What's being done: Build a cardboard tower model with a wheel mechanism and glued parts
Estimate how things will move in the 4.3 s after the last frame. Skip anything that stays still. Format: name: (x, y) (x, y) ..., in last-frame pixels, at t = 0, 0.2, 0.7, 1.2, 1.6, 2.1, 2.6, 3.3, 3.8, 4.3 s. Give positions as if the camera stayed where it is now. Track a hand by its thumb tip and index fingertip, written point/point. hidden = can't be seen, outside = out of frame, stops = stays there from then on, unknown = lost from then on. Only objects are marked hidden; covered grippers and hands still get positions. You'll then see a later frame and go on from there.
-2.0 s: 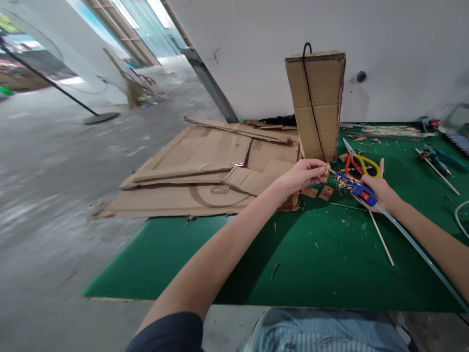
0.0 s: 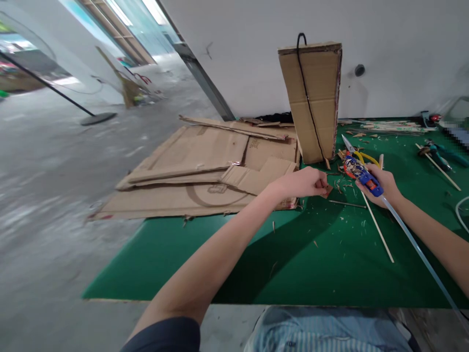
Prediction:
blue hot glue gun: (364, 176) (363, 176) (363, 178) (363, 176) (366, 175) (365, 175) (364, 175) (365, 174) (368, 167) (368, 168)
left hand: (326, 195)/(325, 193) (326, 196)/(325, 194) (327, 196)/(324, 193) (320, 196)/(324, 190) (323, 193)/(325, 196) (325, 193)/(327, 197) (325, 193)/(327, 197) (315, 182)/(324, 183) (321, 179)/(323, 179) (300, 191)/(308, 189)
right hand: (355, 186)/(357, 173) (355, 186)/(357, 173) (356, 187)/(357, 173) (355, 187)/(357, 171) (355, 186)/(359, 171) (356, 184)/(359, 171) (355, 186)/(358, 172) (356, 182)/(360, 171) (359, 174)/(365, 170) (358, 174)/(363, 169)

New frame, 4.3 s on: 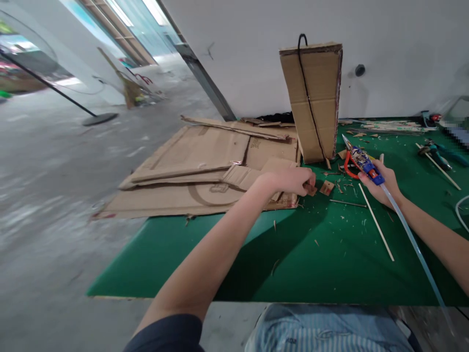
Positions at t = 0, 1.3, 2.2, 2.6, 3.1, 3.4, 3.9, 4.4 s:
blue hot glue gun: (368, 167) (365, 168) (360, 182) (358, 183) stops
small cardboard square: (311, 189) hidden (319, 175) stops
left hand: (301, 191)/(309, 189) (319, 180)/(320, 179) (321, 156)/(316, 152) (323, 160)/(320, 157) (326, 159)/(325, 159) (328, 161)/(327, 160) stops
right hand: (358, 174)/(363, 169) (357, 175)/(361, 170) (354, 188)/(353, 174) (353, 189)/(352, 176) (354, 191)/(352, 182) (354, 190)/(356, 183) (353, 191)/(358, 184) (354, 191)/(359, 185)

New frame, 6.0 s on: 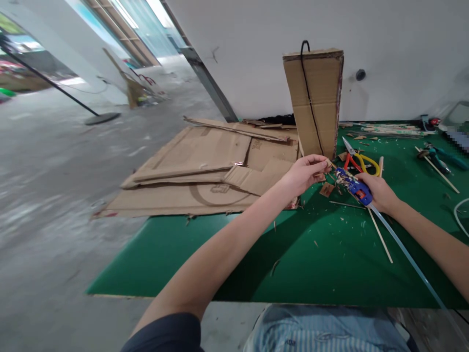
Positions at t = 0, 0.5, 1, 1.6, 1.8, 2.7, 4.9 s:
blue hot glue gun: (355, 187) (357, 186) (357, 186) (356, 185) (356, 185) (354, 186) (370, 167)
left hand: (330, 164)/(325, 162) (329, 164)/(329, 161) (328, 163)/(328, 160) (328, 163)/(328, 161) (328, 163)/(328, 161) (329, 163)/(327, 161) (322, 175)/(322, 177)
right hand: (354, 193)/(351, 181) (353, 193)/(353, 181) (353, 192)/(356, 185) (352, 192)/(358, 187) (352, 193)/(359, 188) (353, 194)/(360, 190) (358, 175)/(357, 171)

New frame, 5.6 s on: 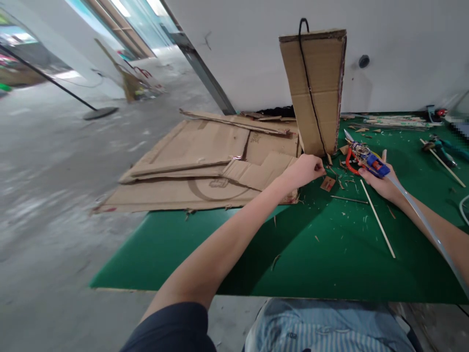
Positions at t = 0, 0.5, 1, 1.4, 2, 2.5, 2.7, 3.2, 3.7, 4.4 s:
blue hot glue gun: (371, 161) (370, 162) (370, 162) (369, 161) (367, 163) (367, 163) (367, 164) (367, 161) (365, 163) (362, 172)
small cardboard square: (322, 172) (322, 172) (322, 172) (322, 172) (322, 172) (322, 172) (318, 170) (322, 173) (323, 166) (327, 160)
left hand: (321, 172)/(320, 175) (321, 172)/(320, 175) (324, 170)/(320, 175) (320, 163)/(320, 162) (316, 169)/(321, 172) (316, 170)/(320, 173) (314, 168)/(321, 163) (316, 178)/(322, 156) (319, 174)/(326, 152) (320, 168)/(331, 151)
right hand: (357, 169)/(359, 165) (356, 169)/(358, 164) (356, 169)/(358, 164) (356, 170)/(357, 164) (355, 172)/(357, 167) (355, 172)/(359, 170) (355, 172)/(357, 169) (355, 171)/(355, 166) (354, 173)/(357, 169) (352, 182)/(354, 181)

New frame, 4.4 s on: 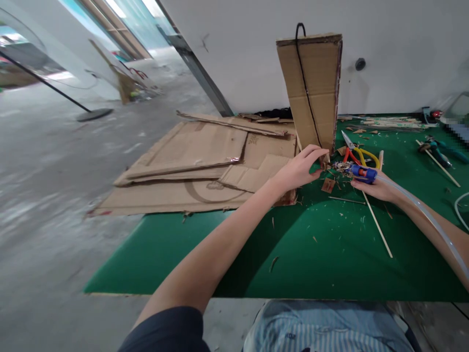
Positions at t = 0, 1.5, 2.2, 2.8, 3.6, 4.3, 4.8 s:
blue hot glue gun: (359, 173) (357, 174) (362, 169) (355, 177) (351, 179) (363, 172) (367, 173)
small cardboard square: (325, 161) (324, 161) (323, 160) hidden hidden (316, 166) hidden
left hand: (318, 169)/(329, 153) (318, 168)/(330, 153) (312, 166)/(328, 147) (314, 169)/(333, 148) (315, 171)/(334, 150) (313, 171)/(319, 151) (318, 190)/(327, 174)
right hand: (350, 183)/(351, 182) (348, 185)/(348, 179) (352, 179)/(352, 178) (347, 186)/(351, 181) (344, 189)/(354, 185) (354, 183)/(354, 178) (363, 187)/(362, 187)

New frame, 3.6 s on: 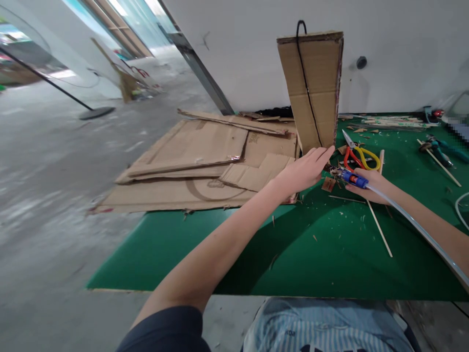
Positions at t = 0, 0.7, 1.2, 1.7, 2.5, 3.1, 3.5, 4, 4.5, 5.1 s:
blue hot glue gun: (351, 178) (363, 171) (367, 172) (360, 183) (358, 185) (358, 184) (360, 181) (366, 173) (359, 180) (357, 182)
small cardboard square: (328, 185) (328, 185) (328, 185) (329, 185) (328, 181) (328, 180) (327, 173) (328, 169) (329, 173) (329, 176)
left hand: (315, 170)/(335, 149) (313, 170)/(319, 150) (318, 189)/(327, 173) (322, 189)/(325, 178) (323, 188)/(322, 178) (323, 187)/(321, 177) (324, 181)/(320, 171) (317, 174)/(329, 165) (318, 177)/(335, 168) (319, 180)/(335, 171)
right hand: (344, 188)/(354, 184) (354, 182)/(354, 177) (363, 187)/(362, 186) (356, 197)/(358, 192) (353, 198)/(360, 194) (354, 198)/(361, 195) (355, 195)/(357, 191) (358, 188)/(359, 186) (352, 192)/(352, 188) (351, 194)/(357, 190)

